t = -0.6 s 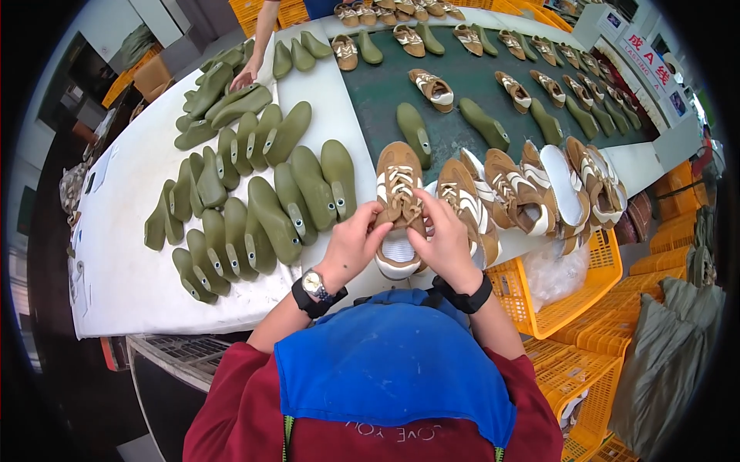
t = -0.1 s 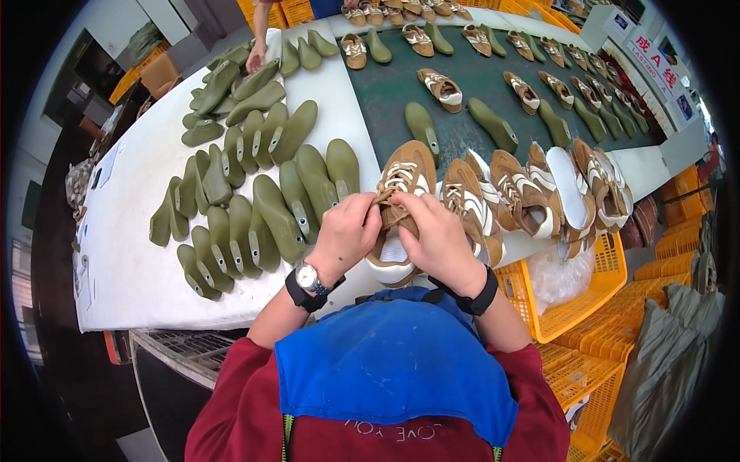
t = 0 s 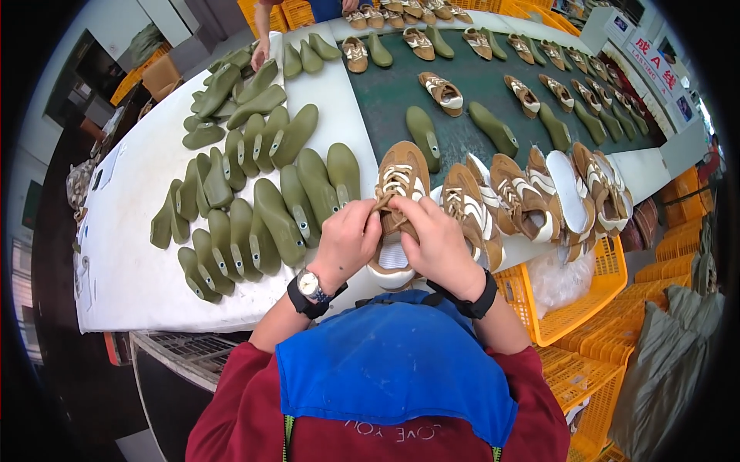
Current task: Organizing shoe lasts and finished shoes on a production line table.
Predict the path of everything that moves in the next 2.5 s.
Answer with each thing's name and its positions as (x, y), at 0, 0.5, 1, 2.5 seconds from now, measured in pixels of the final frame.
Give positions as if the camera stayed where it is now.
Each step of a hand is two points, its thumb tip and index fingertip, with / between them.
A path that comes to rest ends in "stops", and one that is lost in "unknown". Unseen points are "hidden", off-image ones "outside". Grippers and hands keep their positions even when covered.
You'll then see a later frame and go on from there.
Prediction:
brown and white lace-up sneaker: (398, 213) (395, 212) (398, 228) (392, 223)
left hand: (376, 215)/(377, 205) (354, 197)/(350, 175) (380, 254)/(392, 256) (371, 225)/(379, 202)
right hand: (407, 234)/(397, 206) (408, 237)/(398, 238) (427, 222)/(435, 188) (403, 228)/(401, 201)

